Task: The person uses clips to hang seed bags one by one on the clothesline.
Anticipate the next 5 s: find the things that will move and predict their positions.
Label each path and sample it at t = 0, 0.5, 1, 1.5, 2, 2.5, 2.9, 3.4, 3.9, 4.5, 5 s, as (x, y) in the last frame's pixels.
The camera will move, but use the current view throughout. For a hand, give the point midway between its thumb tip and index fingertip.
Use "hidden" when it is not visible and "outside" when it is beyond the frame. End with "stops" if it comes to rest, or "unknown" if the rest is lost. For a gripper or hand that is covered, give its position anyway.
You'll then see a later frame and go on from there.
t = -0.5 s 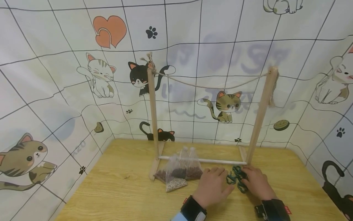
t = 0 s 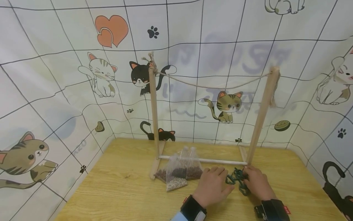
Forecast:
green plastic clip: (239, 175) (239, 174) (224, 169) (218, 172) (217, 170) (218, 172) (218, 175) (222, 171) (225, 170) (227, 169) (232, 167)
mesh bag of reddish-brown seeds: (194, 168) (194, 168) (194, 168) (194, 168) (194, 168) (194, 168) (194, 168) (194, 168) (206, 165) (213, 167) (222, 165)
left hand: (233, 179) (226, 172) (217, 169) (216, 172) (216, 172) (217, 173) (213, 169) (198, 153) (196, 154) (200, 158) (206, 159)
right hand: (245, 179) (245, 176) (232, 172) (224, 174) (224, 169) (225, 172) (227, 174) (232, 172) (234, 171) (236, 170) (242, 167)

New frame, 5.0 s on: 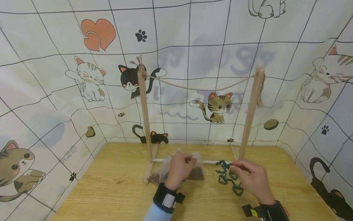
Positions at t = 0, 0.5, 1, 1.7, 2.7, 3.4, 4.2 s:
green plastic clip: (223, 167) (235, 144) (250, 109) (251, 78) (244, 86) (242, 86) (241, 88)
mesh bag of reddish-brown seeds: (196, 169) (203, 160) (216, 138) (227, 112) (235, 109) stops
left hand: (198, 161) (210, 147) (222, 124) (233, 95) (241, 89) (236, 93) (208, 110)
right hand: (233, 167) (247, 146) (264, 107) (262, 73) (252, 81) (246, 84) (257, 107)

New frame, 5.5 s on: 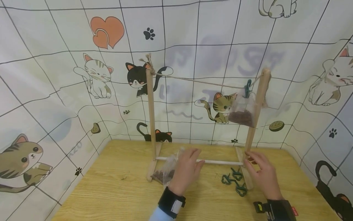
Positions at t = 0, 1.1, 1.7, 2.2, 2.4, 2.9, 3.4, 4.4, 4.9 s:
green plastic clip: (226, 179) (226, 179) (227, 178) (219, 167) (216, 167) (215, 169) (215, 166) (215, 167) (218, 166)
mesh bag of black seeds: (178, 169) (178, 169) (178, 169) (178, 169) (178, 169) (178, 169) (178, 169) (178, 169) (184, 172)
left hand: (205, 156) (223, 180) (226, 186) (215, 168) (213, 165) (213, 169) (212, 167) (197, 159) (184, 153)
right hand: (248, 157) (233, 175) (232, 180) (226, 168) (223, 168) (221, 169) (222, 165) (224, 168) (228, 169)

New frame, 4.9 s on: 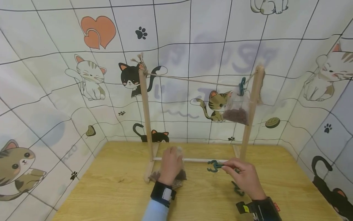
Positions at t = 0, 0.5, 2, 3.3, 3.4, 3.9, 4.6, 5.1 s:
green plastic clip: (214, 166) (216, 166) (224, 157) (240, 102) (241, 96) (237, 81) (227, 84) (224, 89)
mesh bag of black seeds: (180, 173) (180, 172) (194, 166) (208, 137) (209, 134) (213, 120) (215, 112) (216, 113)
left hand: (181, 153) (183, 157) (196, 157) (212, 123) (213, 120) (216, 107) (220, 96) (222, 93)
right hand: (225, 168) (226, 168) (235, 162) (254, 102) (255, 97) (250, 78) (235, 81) (230, 86)

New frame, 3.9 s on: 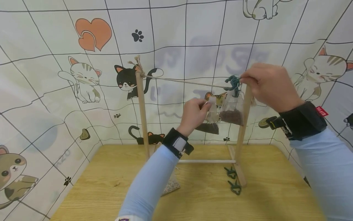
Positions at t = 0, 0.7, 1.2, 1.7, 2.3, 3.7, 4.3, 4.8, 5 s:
green plastic clip: (232, 83) (222, 86) (219, 91) (219, 91) (220, 94) stops
mesh bag of black seeds: (210, 121) (211, 113) (212, 114) (213, 112) (216, 116) stops
left hand: (212, 108) (216, 97) (218, 95) (216, 94) (217, 100) (193, 141) (198, 157) (212, 167) (218, 173)
right hand: (245, 80) (231, 83) (226, 88) (223, 91) (232, 87) (241, 149) (238, 160) (235, 168) (235, 174)

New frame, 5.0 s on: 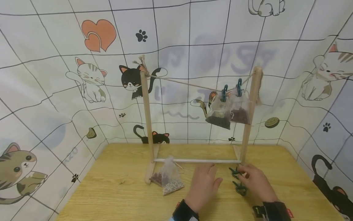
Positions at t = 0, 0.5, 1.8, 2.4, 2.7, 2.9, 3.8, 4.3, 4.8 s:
green plastic clip: (240, 188) (238, 188) (223, 169) (214, 167) (213, 167) (213, 168) (213, 169) (214, 169) (217, 169)
left hand: (222, 173) (230, 182) (219, 168) (218, 169) (216, 169) (217, 170) (219, 171) (203, 161) (170, 153)
right hand: (240, 175) (236, 184) (228, 168) (222, 168) (222, 166) (222, 167) (222, 170) (223, 170) (227, 170)

